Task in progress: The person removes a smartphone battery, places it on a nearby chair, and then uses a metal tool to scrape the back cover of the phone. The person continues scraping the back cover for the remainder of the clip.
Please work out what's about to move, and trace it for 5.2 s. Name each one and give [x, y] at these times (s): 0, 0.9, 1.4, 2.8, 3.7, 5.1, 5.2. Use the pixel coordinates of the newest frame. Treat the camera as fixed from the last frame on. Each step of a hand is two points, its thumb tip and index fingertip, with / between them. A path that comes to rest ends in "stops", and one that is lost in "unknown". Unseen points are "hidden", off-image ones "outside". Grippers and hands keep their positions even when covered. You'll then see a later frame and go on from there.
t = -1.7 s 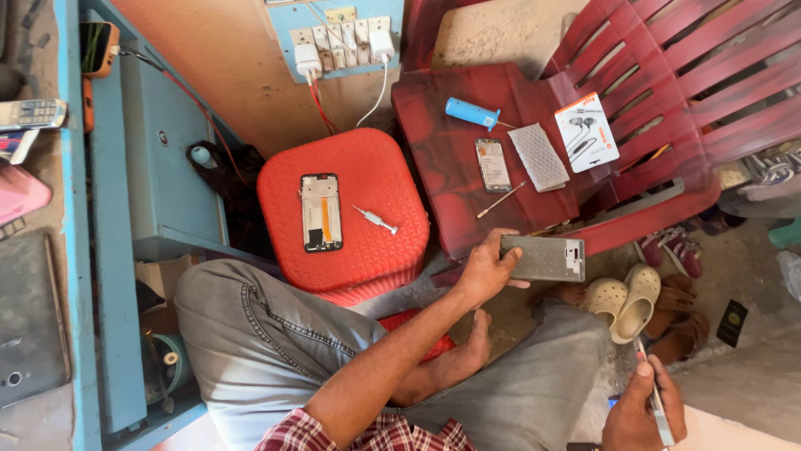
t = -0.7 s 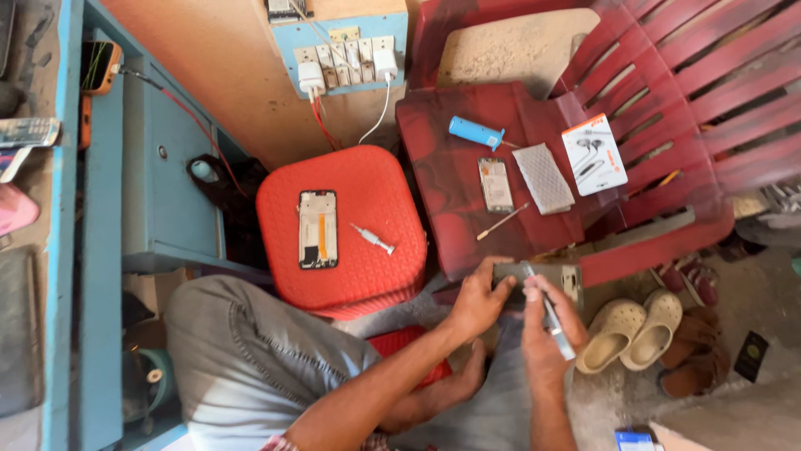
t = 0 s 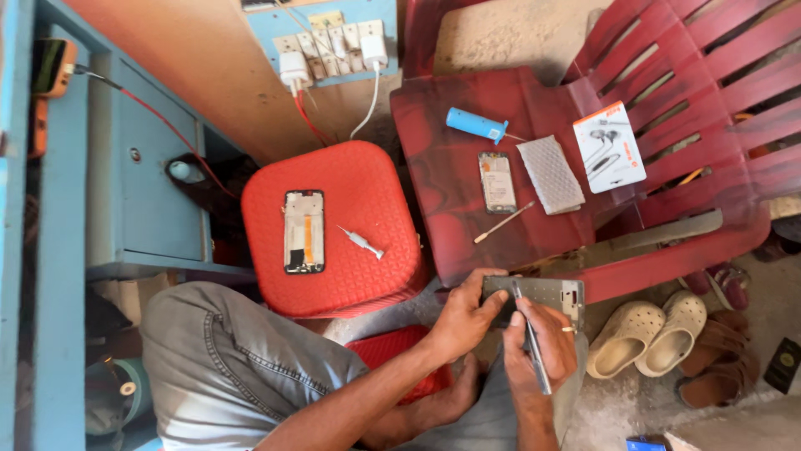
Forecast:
slim metal scraping tool: [532, 340] [523, 341] [541, 342] [575, 344] [558, 339] [577, 344] [577, 345]
right hand: [518, 313]/[525, 302] [506, 315]/[513, 303] [525, 315]/[533, 304] [565, 316]/[574, 305] [552, 314]/[559, 303] [567, 316]/[575, 308] [571, 316]/[580, 306]

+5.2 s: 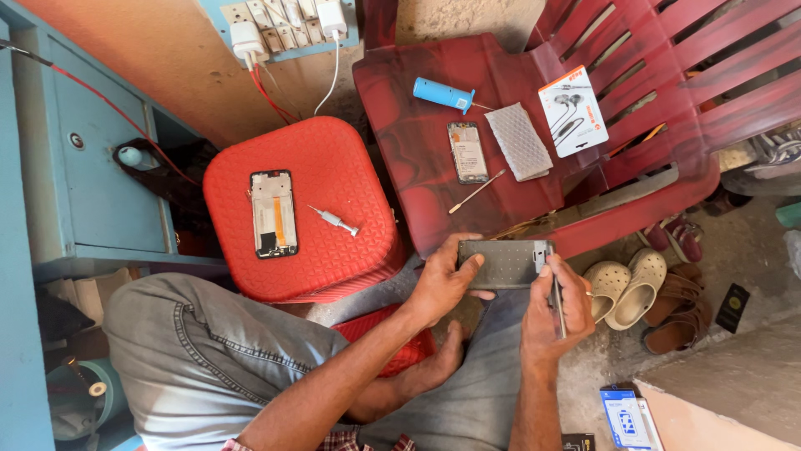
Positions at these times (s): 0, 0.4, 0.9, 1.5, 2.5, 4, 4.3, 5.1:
slim metal scraping tool: [556, 294] [555, 293] [553, 295] [549, 292] [557, 284] [549, 287] [537, 286] [507, 288]
right hand: [548, 268]/[556, 258] [544, 267]/[550, 257] [541, 268]/[548, 258] [539, 268]/[548, 259] [546, 260]/[555, 254] [540, 263]/[549, 254] [528, 264]/[537, 257] [496, 268]/[504, 257]

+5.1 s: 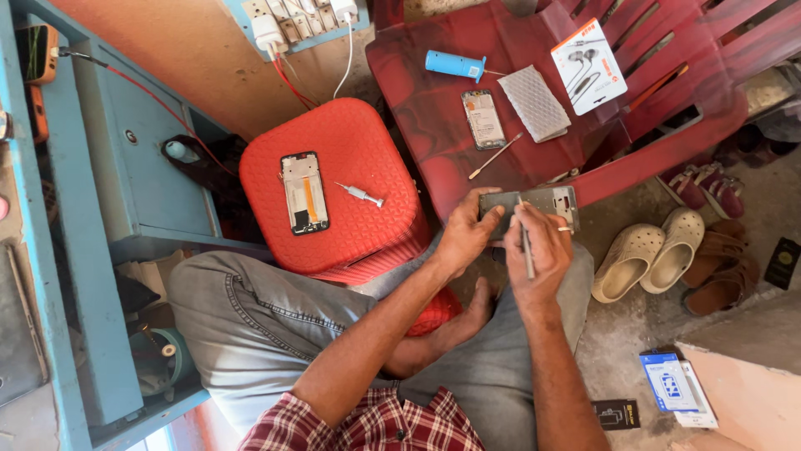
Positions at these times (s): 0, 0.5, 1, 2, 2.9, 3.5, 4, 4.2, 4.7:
slim metal scraping tool: [524, 237] [517, 238] [512, 240] [521, 236] [536, 235] [542, 236] [560, 237] [576, 235] [574, 233]
right hand: [514, 219]/[519, 206] [507, 222]/[512, 209] [493, 223]/[498, 210] [505, 220]/[511, 207] [523, 217]/[529, 204] [529, 217]/[534, 205] [547, 214]/[554, 204] [563, 213]/[572, 202] [563, 213]/[571, 201]

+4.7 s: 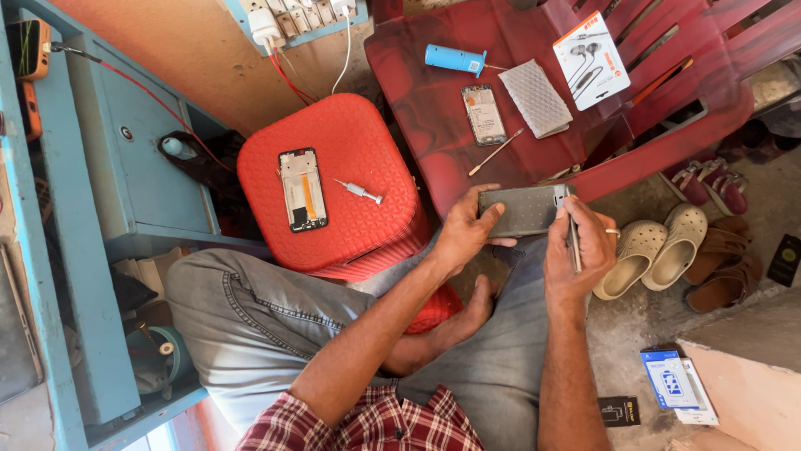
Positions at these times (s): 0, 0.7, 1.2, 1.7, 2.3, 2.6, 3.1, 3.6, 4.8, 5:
slim metal scraping tool: [573, 232] [575, 231] [564, 232] [551, 235] [554, 234] [551, 234] [547, 234] [537, 235] [550, 234] [544, 233]
right hand: [562, 211]/[570, 200] [563, 209]/[570, 196] [552, 210]/[560, 199] [538, 214]/[546, 202] [543, 213]/[549, 201] [539, 213]/[546, 202] [537, 213]/[543, 202] [530, 216]/[534, 203] [537, 214]/[543, 202] [536, 214]/[542, 203]

